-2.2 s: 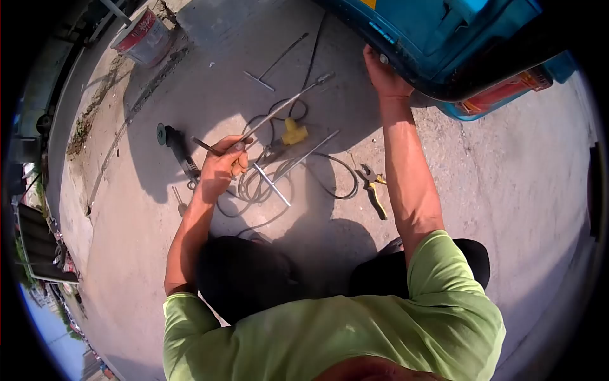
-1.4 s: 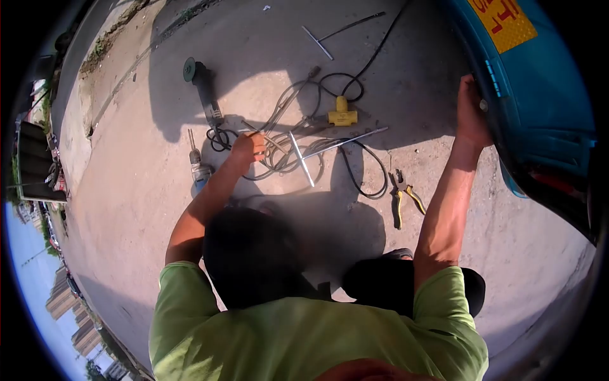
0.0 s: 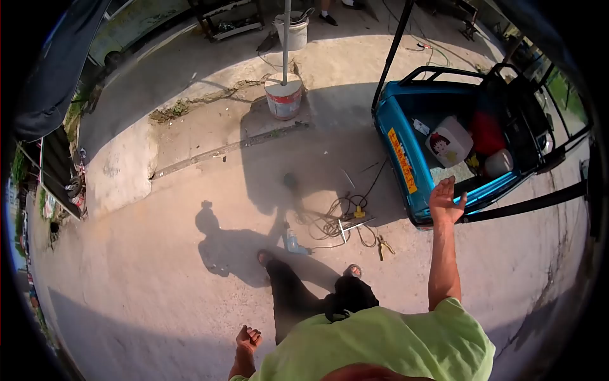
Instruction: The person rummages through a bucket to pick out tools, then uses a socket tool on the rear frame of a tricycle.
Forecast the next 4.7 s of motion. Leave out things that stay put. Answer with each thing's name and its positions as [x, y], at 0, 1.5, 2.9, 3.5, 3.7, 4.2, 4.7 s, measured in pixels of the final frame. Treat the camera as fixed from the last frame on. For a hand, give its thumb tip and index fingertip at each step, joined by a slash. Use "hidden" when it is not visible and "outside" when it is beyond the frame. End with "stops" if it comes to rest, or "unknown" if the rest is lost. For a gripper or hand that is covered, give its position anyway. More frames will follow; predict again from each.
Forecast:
left hand: [245, 324]/[247, 333] [151, 202]/[156, 206] [221, 24]/[223, 26] [258, 29]/[257, 32] [257, 28]/[257, 31] [261, 24]/[261, 26] [264, 19]/[265, 24]
right hand: [465, 192]/[453, 177] [235, 82]/[241, 87] [263, 38]/[262, 42] [270, 14]/[273, 14] [280, 18]/[281, 18] [286, 2]/[287, 4] [286, 12]/[283, 13]

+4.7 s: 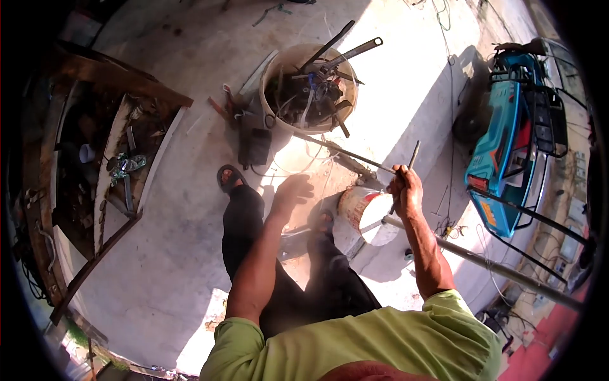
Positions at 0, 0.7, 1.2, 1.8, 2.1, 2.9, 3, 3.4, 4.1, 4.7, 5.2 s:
slim dark T-handle socket wrench: [350, 154] [287, 171] [265, 166] [264, 158] [263, 157] [262, 153] [265, 154] [263, 151] [260, 146] [268, 150] [271, 150]
large adjustable wrench: [350, 54] [350, 54] [350, 54] [350, 54] [350, 54] [350, 54] [350, 54] [350, 54] [350, 54] [364, 66] [362, 91]
long black pry bar: [328, 45] [328, 45] [328, 45] [328, 45] [328, 45] [328, 45] [328, 45] [328, 45] [328, 45] [335, 55] [342, 61]
flat rusty metal file: [341, 125] [341, 125] [341, 125] [341, 125] [335, 117] [335, 96] hidden hidden hidden hidden hidden
bunch of rusty tools with white strap: [319, 92] [319, 92] [319, 92] [319, 92] [319, 92] [319, 92] [319, 92] [315, 94] [316, 90] [332, 97] [338, 103]
left hand: [302, 176]/[308, 180] [292, 171]/[298, 170] [274, 174]/[277, 171] [274, 173]/[277, 170] [273, 173]/[277, 169] [273, 168]/[275, 165] [273, 168]/[276, 165] [271, 168]/[274, 164] [269, 169]/[271, 165] [275, 169]/[280, 165] [280, 170]/[282, 167]
right hand: [405, 166]/[396, 168] [317, 214]/[314, 205] [306, 191]/[302, 182] [352, 131]/[356, 123] [340, 124]/[339, 122] [336, 93]/[336, 82] [317, 79]/[315, 72] [291, 67]/[293, 62] [291, 69]/[290, 66] [321, 71]/[319, 69] [317, 79]/[319, 75]

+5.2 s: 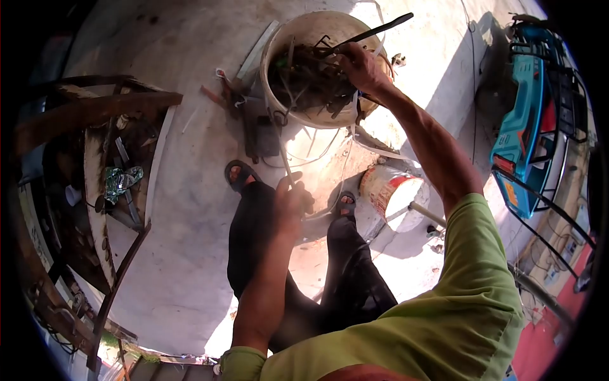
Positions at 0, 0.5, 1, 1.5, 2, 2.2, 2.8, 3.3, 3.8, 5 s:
slim dark T-handle socket wrench: [285, 157] [288, 161] [286, 157] [286, 160] [280, 152] [287, 156] [277, 153] [273, 156] [272, 156] [297, 171]
long steel T-handle socket wrench: hidden hidden hidden [307, 81] [336, 106] [342, 99] [346, 102] [293, 190] [299, 199] [314, 207]
left hand: [300, 184]/[301, 176] [303, 181]/[304, 174] [304, 184]/[304, 177] [301, 185]/[303, 178] [298, 179]/[300, 174] [304, 182]/[306, 177] [300, 189]/[300, 182] [307, 193]/[306, 183] [303, 191]/[301, 187] [313, 189]/[312, 187]
right hand: [338, 58]/[339, 53] [351, 52]/[351, 36] [294, 95]/[292, 94] [294, 71]/[295, 78] [350, 137]/[342, 113] [348, 110]/[340, 99] [371, 176]/[351, 151] [326, 232]/[319, 204] [353, 148]/[334, 144] [376, 183]/[372, 164]

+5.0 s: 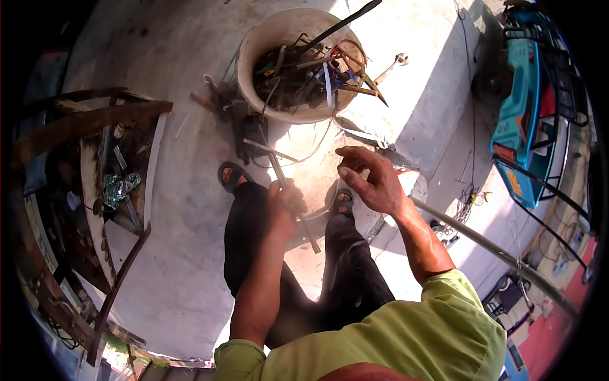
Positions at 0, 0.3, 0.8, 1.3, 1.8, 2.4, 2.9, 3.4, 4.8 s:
slim dark T-handle socket wrench: [274, 167] [279, 164] [285, 173] [294, 182] [299, 199] [295, 272] [319, 266] [350, 254] [329, 167]
long steel T-handle socket wrench: [293, 202] [296, 201] [302, 203] [311, 209] [309, 221] [306, 283] [324, 278] [348, 266] [321, 191]
bunch of rusty tools with white strap: [341, 74] [341, 74] [341, 74] [341, 74] [341, 74] [341, 74] [341, 74] [341, 74] [263, 89]
left hand: [291, 184]/[291, 183] [293, 184]/[293, 183] [300, 184]/[297, 184] [311, 194]/[313, 199] [311, 209]/[312, 213] [296, 269]/[302, 270] [324, 267]/[328, 267] [356, 241]/[357, 247] [334, 188]/[325, 193]
right hand: [344, 172]/[342, 154] [359, 144]/[352, 133] unknown

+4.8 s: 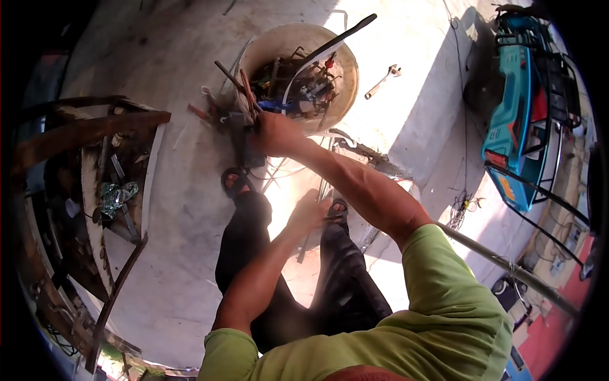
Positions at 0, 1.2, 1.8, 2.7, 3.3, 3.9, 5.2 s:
slim dark T-handle socket wrench: [324, 179] [328, 174] [326, 177] [342, 186] [355, 208] [358, 230] [402, 302]
long steel T-handle socket wrench: [317, 202] [322, 199] [320, 204] [336, 208] [349, 225] [353, 241] [393, 316]
bunch of rusty tools with white strap: [261, 103] [274, 101] stops
left hand: [330, 199]/[321, 204] [335, 192]/[328, 199] [333, 196]/[325, 203] [347, 206]/[340, 210] [357, 206]/[359, 212] [361, 221]/[363, 231] [404, 300]/[402, 303]
right hand: [251, 135]/[262, 130] [250, 78]/[259, 78] [323, 78]/[316, 73] [483, 169]/[459, 148] [473, 244]/[450, 237] [475, 241]/[470, 238] [443, 292]/[438, 292]

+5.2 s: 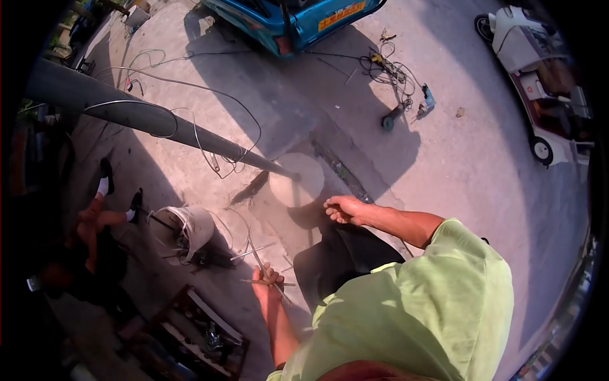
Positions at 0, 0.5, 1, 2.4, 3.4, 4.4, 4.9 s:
slim dark T-handle socket wrench: [261, 267] [289, 303] [302, 318] [216, 240] [191, 215] stops
long steel T-handle socket wrench: [270, 279] [299, 309] [293, 313] [210, 230] [187, 206] stops
left hand: [255, 266]/[267, 265] [296, 308]/[300, 305] [320, 327]/[321, 322] [231, 298]/[233, 295] [177, 213]/[173, 216] [176, 229]/[174, 228] [180, 220]/[180, 222]
right hand: [329, 201]/[325, 207] [323, 238]/[323, 242] [306, 320]/[308, 320] [208, 231]/[209, 240] [186, 208]/[186, 218] stops

